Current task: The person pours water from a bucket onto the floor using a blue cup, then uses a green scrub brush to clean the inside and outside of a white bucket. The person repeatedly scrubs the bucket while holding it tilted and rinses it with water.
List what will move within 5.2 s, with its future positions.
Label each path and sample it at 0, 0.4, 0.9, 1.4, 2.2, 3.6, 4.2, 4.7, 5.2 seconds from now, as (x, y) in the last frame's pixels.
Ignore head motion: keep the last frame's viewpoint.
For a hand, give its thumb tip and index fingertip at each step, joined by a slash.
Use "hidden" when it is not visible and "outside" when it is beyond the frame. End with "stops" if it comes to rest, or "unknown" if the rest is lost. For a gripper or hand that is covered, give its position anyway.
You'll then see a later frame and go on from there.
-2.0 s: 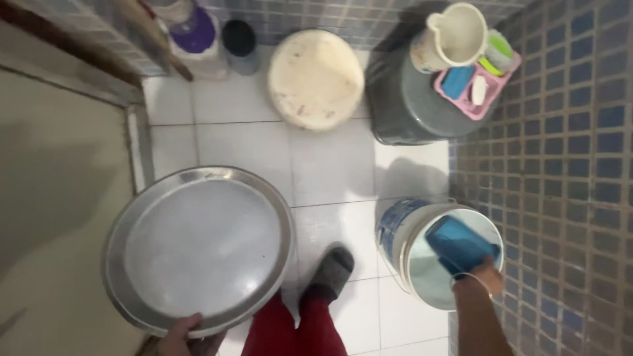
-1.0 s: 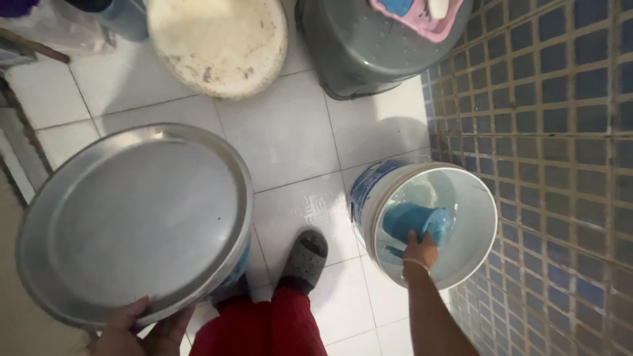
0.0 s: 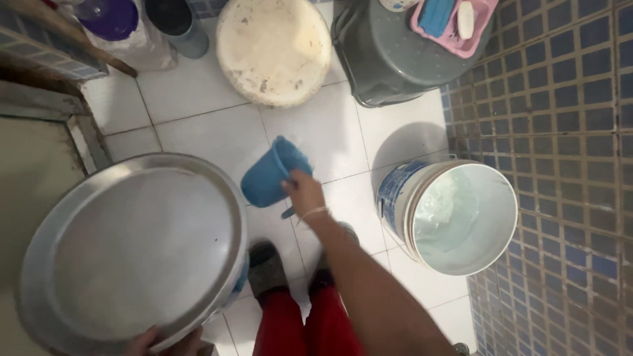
blue plastic cup: (274, 174) (311, 145) (347, 143) (481, 199) (428, 217) (328, 206) (304, 340) outside (448, 292)
round steel plate: (133, 257) (139, 258) (158, 238) (187, 220) (206, 224) outside outside outside outside
white bucket with teal label: (238, 281) (242, 284) hidden hidden hidden hidden outside outside hidden
left hand: (189, 337)/(203, 319) (162, 323)/(187, 325) (187, 313)/(178, 299) (186, 291)/(194, 285) (211, 298)/(208, 293) outside outside outside outside
right hand: (284, 182)/(289, 177) (327, 150)/(334, 148) (385, 137)/(377, 145) (511, 218)/(490, 205) (436, 216)/(438, 221) (328, 206)/(333, 203) outside/(299, 350) outside/(385, 355) (462, 300)/(480, 288)

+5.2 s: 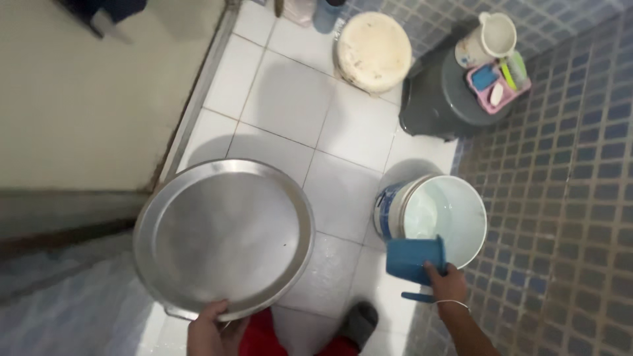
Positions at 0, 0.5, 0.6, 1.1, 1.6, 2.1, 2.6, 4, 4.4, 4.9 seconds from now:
blue plastic cup: (415, 260) (438, 234) (449, 235) (422, 228) (409, 217) (401, 219) (458, 243) (287, 206) (246, 218) (249, 276)
round steel plate: (225, 238) (264, 164) (284, 153) (394, 130) (390, 133) (372, 131) (418, 138) stops
left hand: (223, 299)/(225, 296) (250, 200)/(233, 196) (275, 178)/(263, 181) (394, 108)/(370, 109) (394, 98)/(376, 96) (363, 96)/(361, 98) (418, 151)/(430, 153) (347, 211)/(345, 212) (343, 197)/(341, 198) (343, 205)/(340, 205)
right hand: (427, 264)/(442, 268) (439, 251)/(444, 257) (449, 251)/(453, 256) (429, 235)/(432, 240) (410, 219)/(414, 233) (400, 225)/(401, 235) (436, 231)/(441, 230) (278, 188)/(282, 188) (244, 225)/(249, 222) (244, 262)/(240, 259)

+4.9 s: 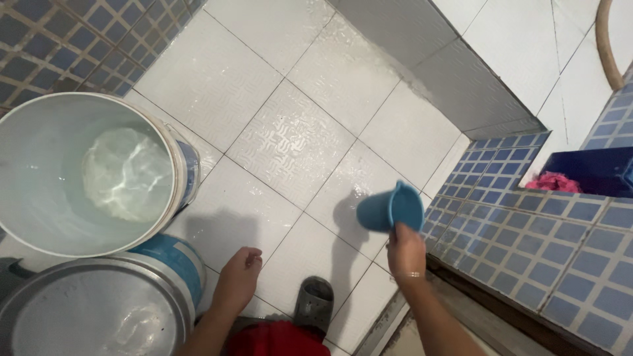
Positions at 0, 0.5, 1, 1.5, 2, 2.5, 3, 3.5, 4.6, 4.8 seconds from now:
blue plastic cup: (391, 211) (384, 311) (373, 174) (312, 247) (295, 271) (359, 241) (421, 201) (227, 166) (134, 191) (131, 191)
round steel plate: (94, 318) (94, 318) (94, 318) (94, 318) (105, 337) (234, 294) (406, 220) stops
white bucket with teal label: (168, 267) (168, 267) (168, 267) (168, 267) (169, 256) (255, 233) (345, 208) stops
left hand: (258, 259)/(258, 253) (254, 269)/(252, 266) (242, 278)/(241, 274) (60, 321)/(2, 346) (45, 339)/(26, 348) (166, 299)/(164, 303) (310, 258)/(300, 239) (141, 311)/(141, 293) outside outside
right hand: (393, 231)/(394, 235) (384, 286)/(382, 285) (372, 148)/(370, 149) (322, 227)/(323, 221) (305, 249)/(307, 242) (374, 232)/(380, 227) (433, 217)/(443, 214) (258, 181)/(260, 172) (130, 176)/(135, 164) (132, 180)/(135, 167)

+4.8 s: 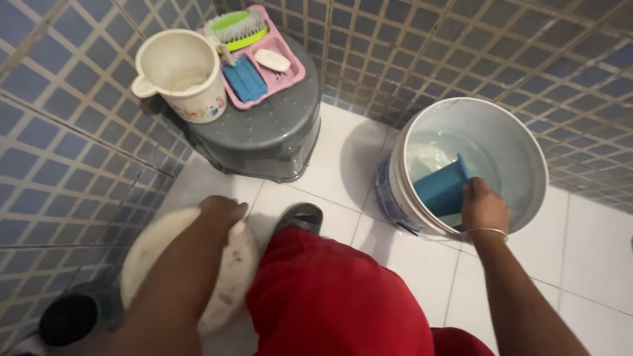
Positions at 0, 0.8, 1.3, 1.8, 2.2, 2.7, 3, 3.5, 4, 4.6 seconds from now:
blue plastic cup: (442, 188) (438, 194) (442, 198) (598, 210) outside outside (501, 343) outside outside outside
left hand: (226, 231)/(237, 213) (390, 156)/(386, 159) (465, 142)/(459, 140) (473, 150)/(464, 148) (501, 265)/(511, 252) (496, 290)/(502, 283) (519, 273)/(522, 267) (509, 234)/(509, 226) (477, 222)/(471, 211) (486, 221)/(490, 210)
right hand: (465, 189)/(471, 187) (460, 184)/(462, 183) (437, 199)/(453, 189) (541, 228)/(565, 232) outside outside (508, 342)/(521, 336) outside outside outside

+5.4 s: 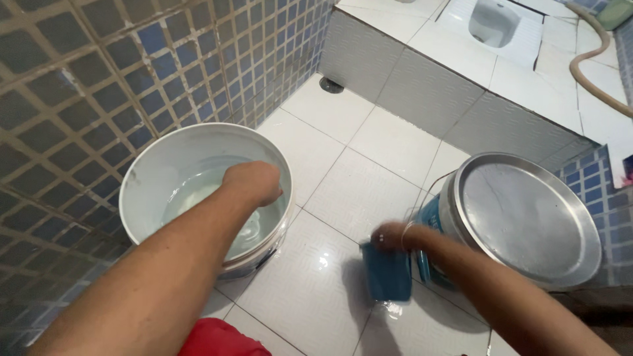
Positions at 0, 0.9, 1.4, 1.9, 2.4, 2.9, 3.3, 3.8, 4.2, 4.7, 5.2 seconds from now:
blue plastic cup: (387, 271) (381, 280) (376, 247) (386, 264) (414, 286) (421, 294) stops
round steel plate: (527, 220) (527, 220) (527, 220) (527, 220) (527, 220) (527, 220) (522, 215) (434, 144) (382, 173) outside outside
left hand: (277, 193)/(267, 188) (274, 191)/(265, 183) (278, 193)/(267, 187) (277, 189)/(266, 182) (232, 175)/(225, 171) (271, 177)/(260, 172) (290, 178)/(282, 175) (320, 172)/(334, 130) (341, 172)/(353, 149) (366, 200)/(383, 194) (463, 248)/(491, 233)
right hand: (380, 249)/(376, 250) (395, 278)/(386, 273) (371, 218)/(365, 216) (394, 272)/(390, 261) (407, 297)/(418, 296) (440, 213)/(459, 201) (469, 214)/(470, 213) (436, 188)/(436, 186) (416, 183)/(422, 181) outside outside

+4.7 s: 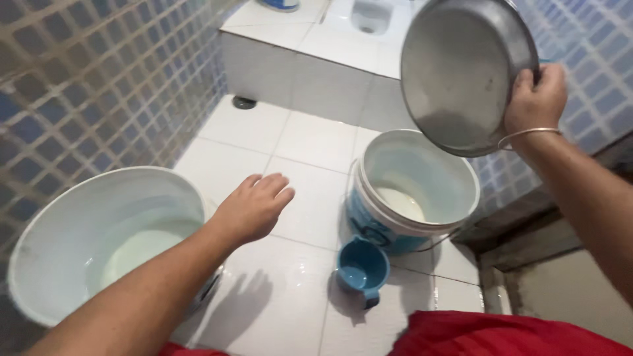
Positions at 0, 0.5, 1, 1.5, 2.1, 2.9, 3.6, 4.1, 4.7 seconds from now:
round steel plate: (468, 75) (507, 141) (472, 191) (470, 198) (473, 201) (466, 194) hidden hidden hidden
left hand: (272, 202)/(286, 193) (373, 218)/(391, 198) (339, 198)/(350, 200) (306, 193)/(313, 197) (300, 199)/(304, 200) (304, 212)/(309, 213) (184, 195)/(174, 179) outside outside
right hand: (526, 73)/(530, 73) (550, 133)/(557, 137) (512, 177)/(516, 171) (497, 193)/(502, 181) (484, 187)/(487, 183) (398, 164)/(408, 158) (277, 230)/(274, 216) (282, 254)/(273, 232) (295, 278)/(290, 258)

